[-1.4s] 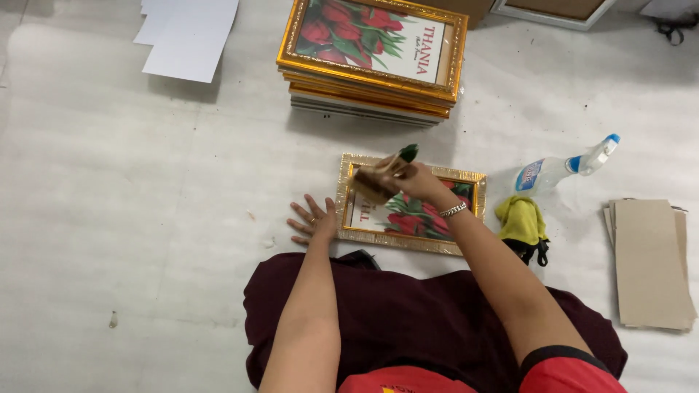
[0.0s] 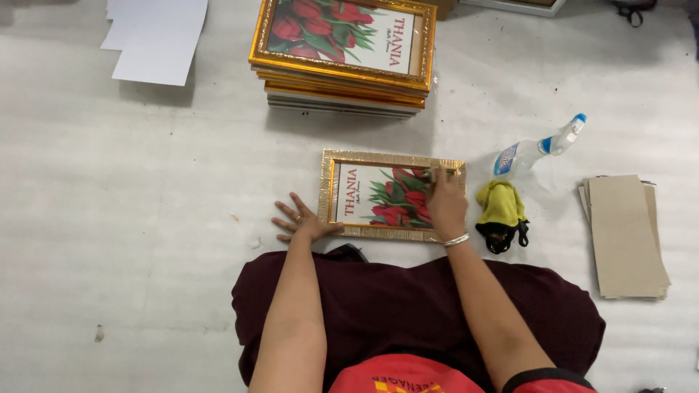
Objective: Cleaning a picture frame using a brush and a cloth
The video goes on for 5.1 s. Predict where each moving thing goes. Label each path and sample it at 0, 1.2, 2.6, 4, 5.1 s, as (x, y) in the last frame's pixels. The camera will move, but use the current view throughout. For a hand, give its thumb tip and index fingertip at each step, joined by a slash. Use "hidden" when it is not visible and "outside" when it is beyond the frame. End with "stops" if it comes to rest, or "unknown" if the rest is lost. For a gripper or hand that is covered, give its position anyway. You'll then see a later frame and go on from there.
wide wooden paintbrush: (442, 177) (430, 219) (356, 162) (432, 201) (494, 145)
left hand: (344, 225)/(292, 193) (335, 236)/(297, 193) stops
right hand: (430, 186)/(439, 167) (426, 232)/(432, 214) (359, 160)/(364, 145) (430, 204)/(432, 192) (487, 150)/(493, 137)

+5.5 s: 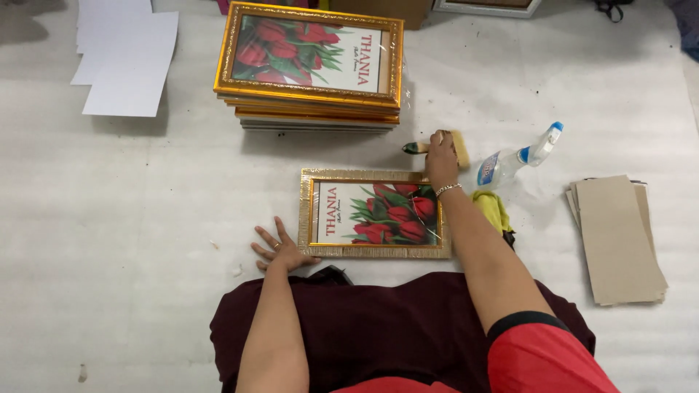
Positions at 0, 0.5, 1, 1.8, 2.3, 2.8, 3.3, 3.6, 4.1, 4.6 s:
clear spray bottle with blue nozzle: (511, 162) (511, 162) (478, 213) (409, 245) (504, 166) stops
yellow cloth with black trim: (493, 213) (493, 213) (493, 213) (493, 213) (493, 213) (469, 226) (327, 221) (359, 237) (348, 228) (390, 209)
right hand: (432, 152)/(437, 132) (497, 160)/(532, 166) (481, 175)/(483, 173) (373, 224)/(382, 226) (513, 144)/(541, 138) (478, 222)/(486, 212) (327, 231)/(324, 212) (374, 246)/(365, 232) (350, 238)/(349, 222) (399, 217)/(397, 198)

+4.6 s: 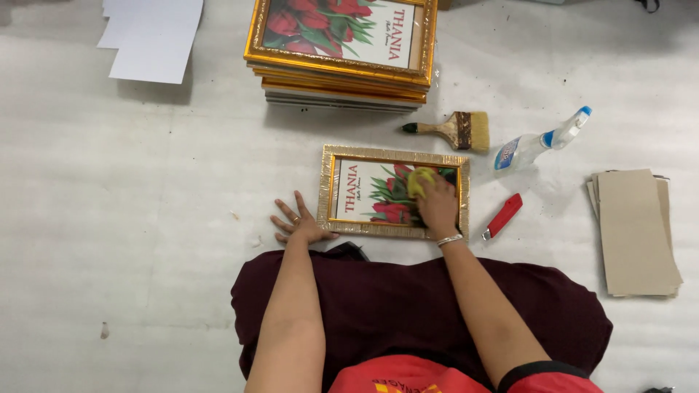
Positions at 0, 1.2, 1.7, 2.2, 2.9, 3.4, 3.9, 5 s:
yellow cloth with black trim: (422, 183) (440, 162) (334, 162) (447, 183) (382, 195) (392, 201) (375, 207) (388, 186)
right hand: (420, 197)/(419, 178) (432, 168)/(440, 157) (329, 181)/(324, 164) (443, 193)/(450, 178) (384, 211)/(379, 191) (391, 217)/(386, 201) (378, 220)/(372, 210) (387, 202)/(383, 181)

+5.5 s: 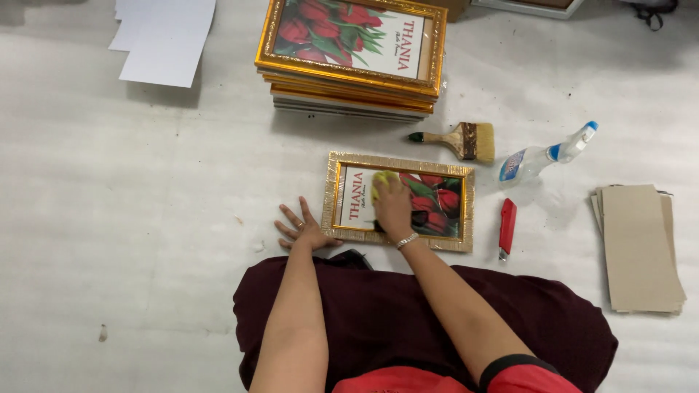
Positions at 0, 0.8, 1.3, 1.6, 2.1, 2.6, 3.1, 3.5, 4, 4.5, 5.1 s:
yellow cloth with black trim: (383, 187) (459, 182) (345, 167) (393, 168) (414, 177) (390, 186) (400, 197) (356, 208) (431, 218) (345, 208) (432, 210)
left hand: (339, 245)/(300, 198) (338, 244)/(300, 198) (339, 245)/(301, 199) (339, 245)/(301, 199) (338, 245)/(300, 199) (338, 244)/(301, 199) (338, 245)/(301, 199) (338, 244)/(300, 199) (343, 227)/(325, 205) (320, 238)/(341, 229) (293, 194)/(290, 193)
right hand: (379, 201)/(376, 182) (454, 193)/(461, 173) (335, 186)/(332, 166) (393, 183)/(388, 162) (407, 183)/(414, 166) (388, 201)/(384, 178) (391, 208)/(394, 188) (355, 226)/(349, 210) (429, 236)/(422, 219) (347, 227)/(338, 209) (422, 222)/(426, 206)

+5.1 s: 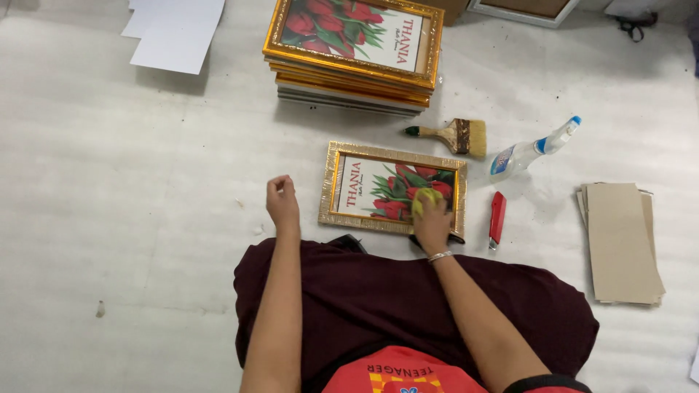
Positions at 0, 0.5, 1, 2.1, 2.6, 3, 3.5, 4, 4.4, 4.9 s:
yellow cloth with black trim: (426, 202) (358, 189) (411, 182) (406, 168) (396, 180) (420, 189) (373, 195) (407, 199) (344, 197) (439, 206)
left hand: (291, 180)/(289, 179) (341, 234)/(345, 232) (343, 207)/(320, 181) (351, 227)/(323, 188) (349, 227)/(323, 187) (350, 226)/(322, 186) (343, 228)/(322, 187) (341, 232)/(321, 184) (327, 217)/(318, 183) (344, 233)/(315, 191)
right hand: (415, 213)/(420, 198) (356, 206)/(351, 187) (402, 197)/(404, 177) (395, 179)/(402, 160) (395, 196)/(394, 175) (409, 203)/(415, 183) (375, 209)/(366, 192) (403, 216)/(399, 201) (344, 214)/(337, 199) (438, 224)/(434, 208)

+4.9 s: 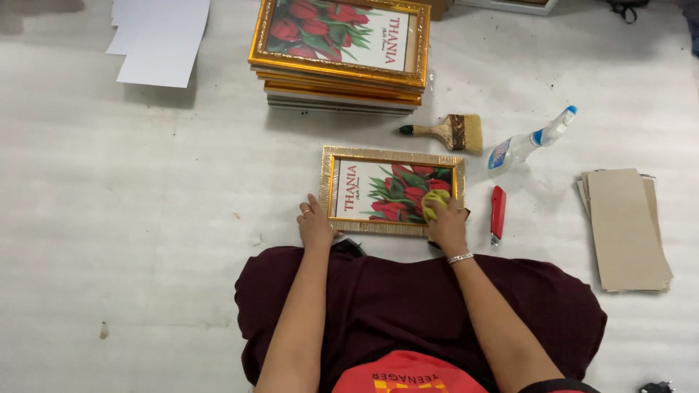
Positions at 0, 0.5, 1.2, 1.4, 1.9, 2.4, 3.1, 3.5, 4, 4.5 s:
yellow cloth with black trim: (435, 204) (332, 199) (348, 209) (362, 187) (381, 207) (407, 165) (429, 165) (439, 211) (440, 165) (445, 189)
right hand: (434, 222)/(429, 206) (331, 211)/(323, 198) (355, 223)/(343, 213) (366, 193)/(359, 186) (385, 223)/(377, 213) (416, 177)/(406, 163) (433, 175)/(425, 160) (442, 225)/(437, 210) (446, 176)/(438, 162) (450, 201)/(444, 186)

